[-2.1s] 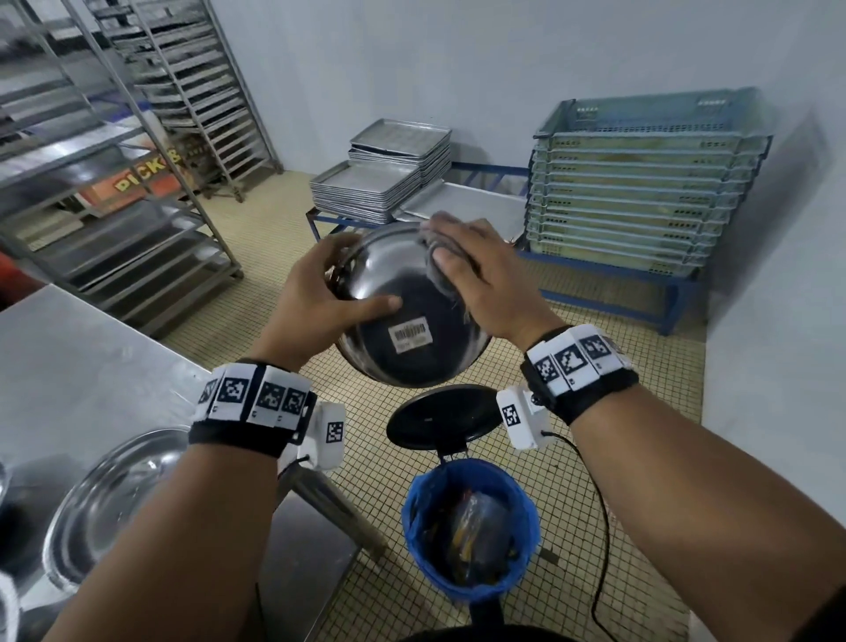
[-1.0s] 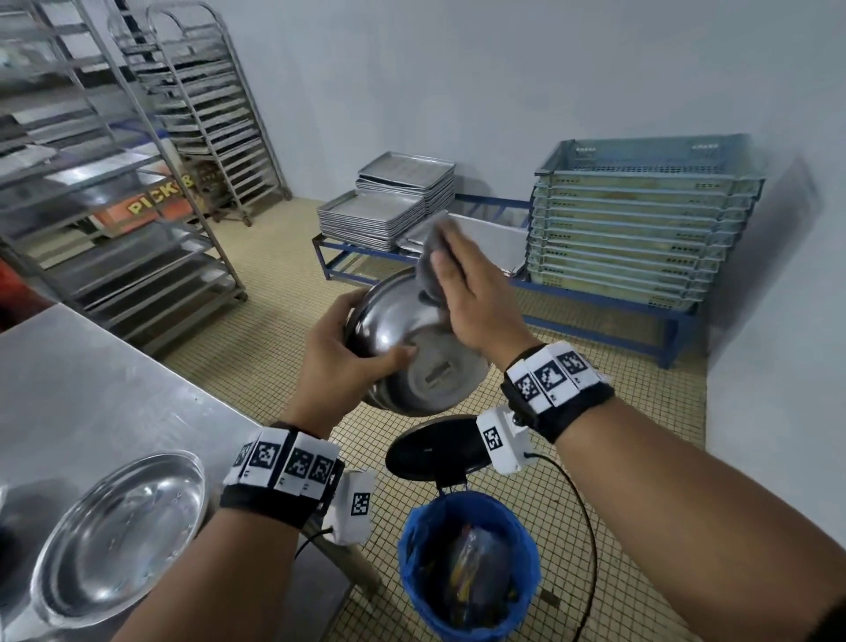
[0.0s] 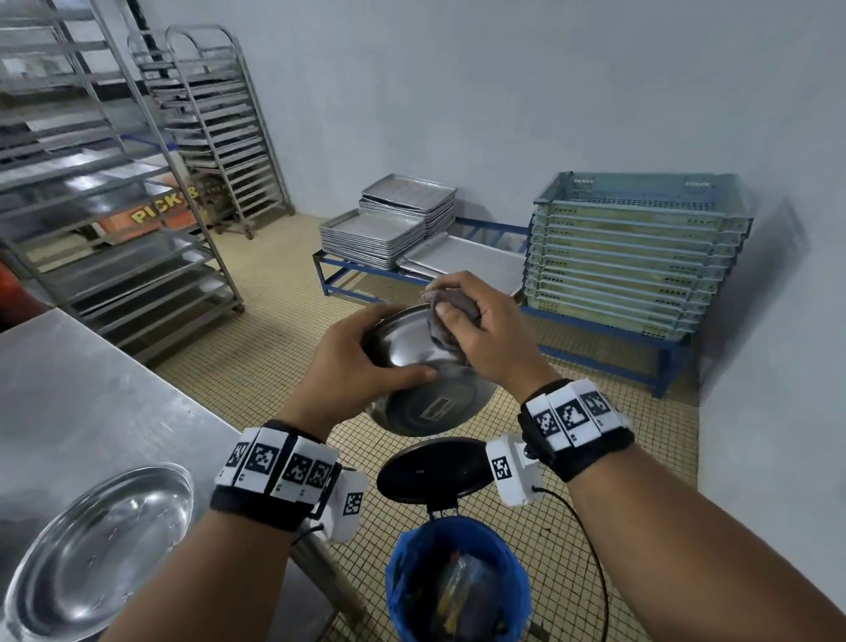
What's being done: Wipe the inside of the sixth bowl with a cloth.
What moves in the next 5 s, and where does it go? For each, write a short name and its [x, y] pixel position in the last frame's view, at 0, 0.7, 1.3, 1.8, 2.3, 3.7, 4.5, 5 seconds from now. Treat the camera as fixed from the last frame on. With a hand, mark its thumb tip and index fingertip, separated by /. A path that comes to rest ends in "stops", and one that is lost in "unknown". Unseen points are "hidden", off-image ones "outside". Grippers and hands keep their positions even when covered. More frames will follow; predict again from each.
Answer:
small steel bowl with barcode label: [428, 371] [427, 356] [423, 350] [427, 341] [423, 342] [419, 366] [429, 375] [423, 366]
grey cloth: [449, 315] [467, 304] [466, 304] [465, 293] [467, 293] [468, 311] [455, 324] [449, 318]
left hand: [431, 377]/[412, 317] [414, 357]/[396, 320] [395, 344]/[384, 310] [414, 344]/[396, 294] [399, 343]/[382, 301] [400, 346]/[389, 311] [415, 368]/[401, 330] [401, 348]/[390, 318]
right hand: [445, 303]/[430, 292] [465, 288]/[453, 294] [465, 283]/[451, 286] [466, 280]/[451, 260] [473, 277]/[457, 276] [444, 311]/[443, 303] [448, 305]/[434, 302] [447, 300]/[431, 294]

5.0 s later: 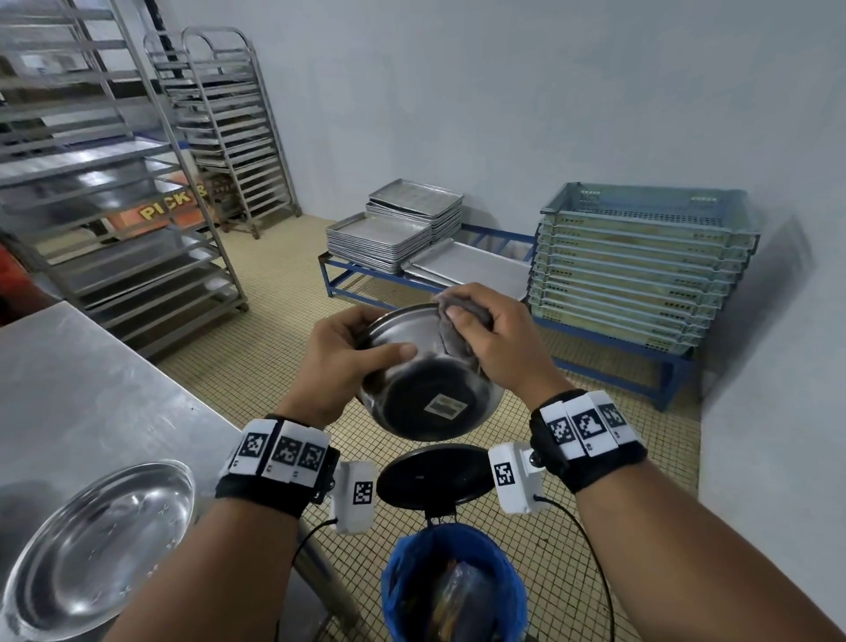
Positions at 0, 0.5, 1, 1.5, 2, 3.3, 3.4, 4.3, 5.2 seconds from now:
small steel bowl with barcode label: [430, 373] [425, 369] [423, 366] [426, 377] [421, 349] [430, 357] [424, 359] [436, 338] [439, 346]
grey cloth: [457, 326] [457, 318] [472, 323] [456, 323] [484, 316] [460, 307] [461, 308] [499, 310] [487, 297]
left hand: [410, 354]/[399, 324] [411, 336]/[397, 312] [402, 330]/[384, 306] [425, 351]/[414, 314] [390, 314]/[375, 293] [417, 338]/[407, 304] [418, 331]/[408, 298] [393, 306]/[385, 296] [427, 334]/[402, 300]
right hand: [456, 308]/[440, 301] [455, 299]/[442, 294] [467, 302]/[452, 302] [450, 305]/[438, 304] [481, 293]/[464, 298] [456, 289]/[443, 290] [457, 291]/[444, 294] [498, 285]/[481, 295] [486, 275]/[471, 283]

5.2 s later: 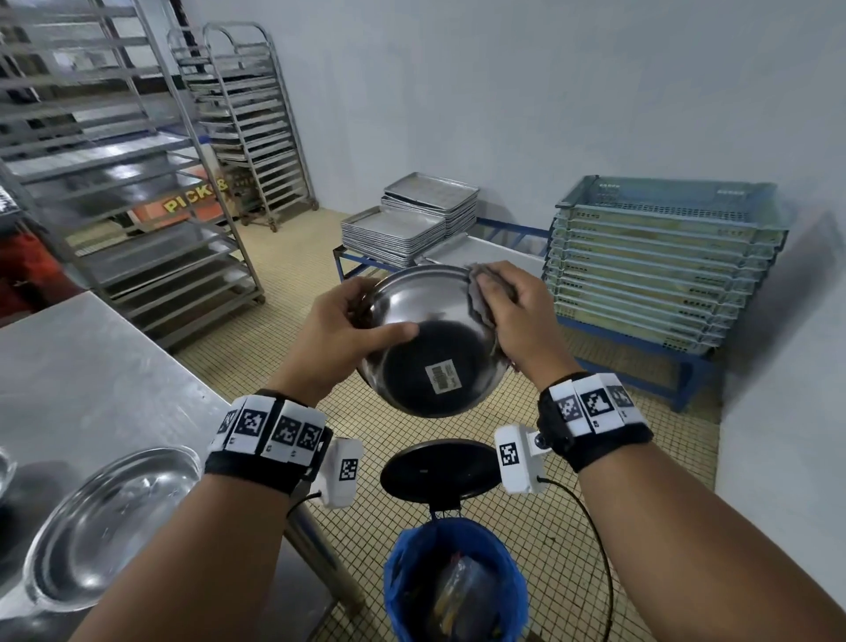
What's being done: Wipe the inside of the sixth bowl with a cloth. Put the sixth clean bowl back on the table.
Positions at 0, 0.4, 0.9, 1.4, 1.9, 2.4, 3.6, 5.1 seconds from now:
small steel bowl with barcode label: [432, 342] [433, 332] [432, 335] [435, 326] [377, 366] [257, 492] [107, 449] [131, 439]
grey cloth: [482, 293] [494, 297] [483, 294] [490, 288] [421, 376] [297, 409] [144, 393] [251, 458]
wide shallow steel bowl: [111, 527] [111, 527] [111, 527] [111, 527] [111, 527] [111, 527] [111, 527] [135, 522]
left hand: [417, 329]/[396, 294] [403, 322]/[385, 288] [421, 333]/[388, 284] [393, 300]/[369, 278] [333, 387]/[340, 353] [124, 551]/[134, 512] outside [87, 511]/[75, 486]
right hand: [482, 270]/[467, 278] [501, 273]/[479, 282] [486, 271]/[471, 285] [491, 271]/[477, 271] [431, 362]/[417, 353] [271, 408]/[275, 417] [101, 388]/[104, 389] [220, 452]/[225, 436]

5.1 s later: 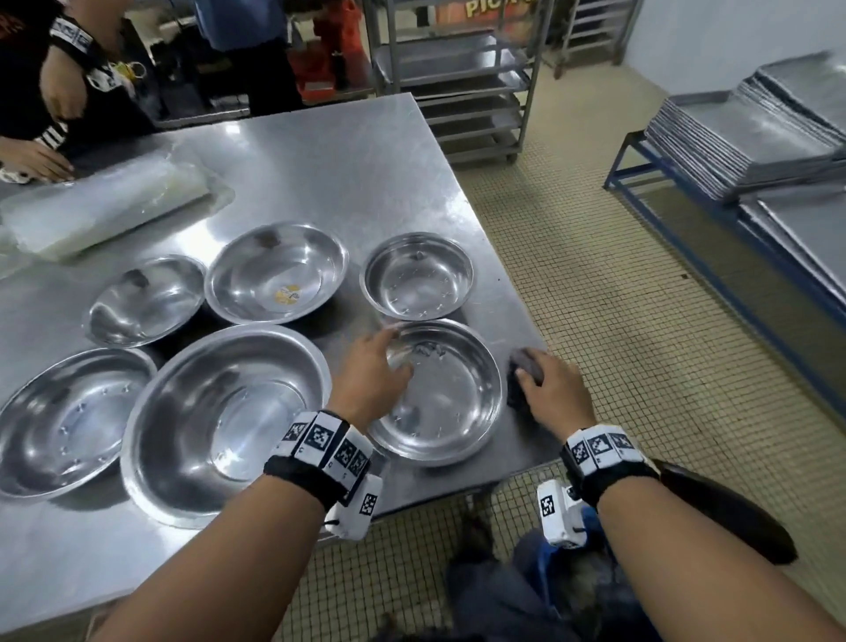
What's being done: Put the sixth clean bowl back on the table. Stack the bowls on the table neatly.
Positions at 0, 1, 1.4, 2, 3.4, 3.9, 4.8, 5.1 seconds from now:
grey cloth: [522, 375] [549, 380] stops
steel bowl with yellow sticker: [276, 273] [276, 273] [276, 273] [276, 273] [265, 241] [211, 296] [222, 403] [230, 417]
wide shallow steel bowl: [434, 392] [433, 394] [431, 395] [413, 391] stops
left hand: [409, 362]/[401, 328] [378, 428]/[360, 387] [374, 420]/[365, 406] [214, 406]/[206, 373] [204, 284]/[206, 268] [122, 318]/[133, 297] [132, 420]/[149, 396] [143, 427]/[147, 397]
right hand: [520, 368]/[524, 349] [499, 374]/[492, 354] [470, 352]/[470, 341] [319, 329]/[325, 331] [331, 224]/[324, 217] [290, 271]/[298, 255] [307, 377]/[319, 354] [315, 394]/[319, 364]

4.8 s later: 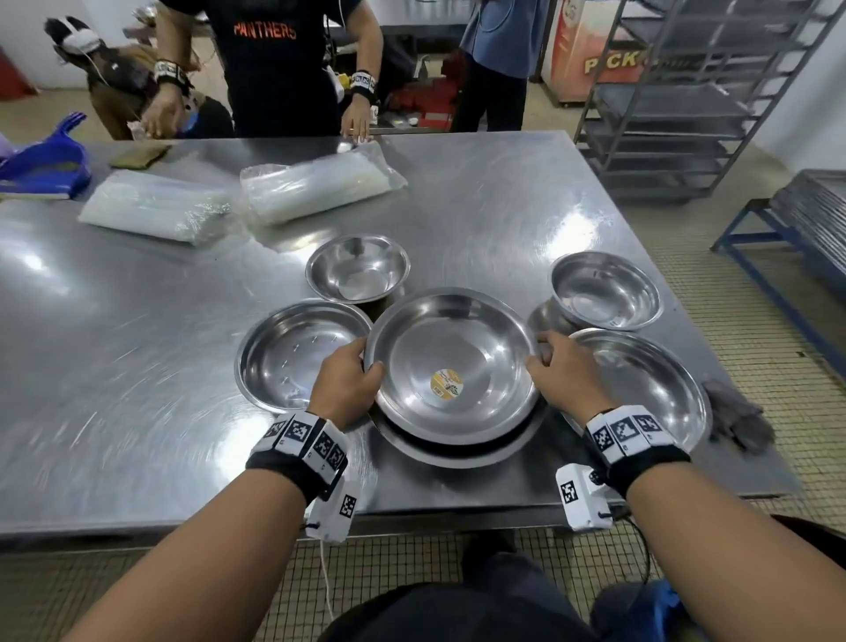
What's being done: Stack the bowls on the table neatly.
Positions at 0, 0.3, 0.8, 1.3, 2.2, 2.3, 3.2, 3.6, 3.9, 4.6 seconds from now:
steel bowl with yellow sticker: [452, 365] [454, 380] [460, 364] [462, 347] [472, 347] [472, 347] [472, 347] [472, 347] [472, 347] hidden
wide shallow steel bowl: [641, 390] [641, 390] [641, 390] [641, 390] [641, 390] [641, 390] [668, 408] [625, 362] [534, 345] [465, 345]
left hand: [376, 363]/[385, 347] [379, 372]/[378, 348] [387, 356]/[383, 340] [392, 338]/[392, 331] [444, 307]/[433, 295] [499, 311]/[490, 302] [592, 435]/[584, 387] [538, 371]/[523, 342] [453, 355]/[445, 325] [400, 345]/[386, 321]
right hand: [530, 357]/[534, 341] [532, 374]/[532, 350] [534, 357]/[533, 334] [533, 339]/[541, 318] [595, 321]/[594, 323] [628, 332]/[625, 333] [723, 398]/[733, 396] [691, 335]/[689, 324] [597, 321]/[591, 299] [522, 330]/[519, 318]

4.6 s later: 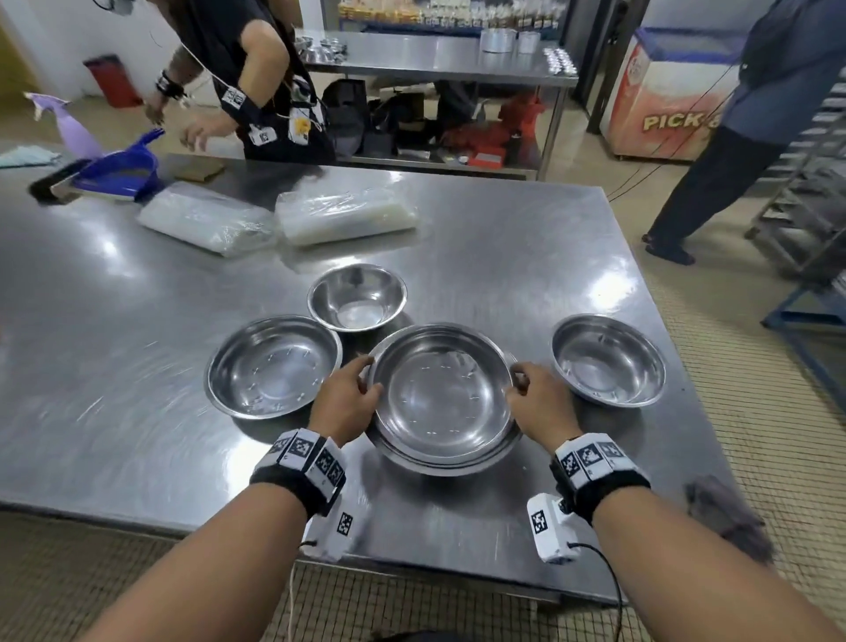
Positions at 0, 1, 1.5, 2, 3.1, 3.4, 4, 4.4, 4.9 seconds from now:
medium steel bowl: [274, 367] [274, 367] [274, 364] [269, 367] [357, 329] [443, 366] [449, 394] [445, 393] [442, 393]
left hand: [379, 383]/[372, 356] [357, 369]/[354, 362] [242, 373]/[229, 359] [214, 398]/[218, 389] [283, 330]/[286, 313] [374, 351]/[380, 348] [378, 382]/[379, 364] [385, 370]/[382, 357] [388, 367]/[381, 358]
right hand: [505, 387]/[505, 374] [461, 341]/[464, 334] [331, 335]/[338, 329] [317, 356]/[328, 339] [430, 315]/[421, 310] [516, 354]/[510, 352] [517, 386]/[513, 379] stops

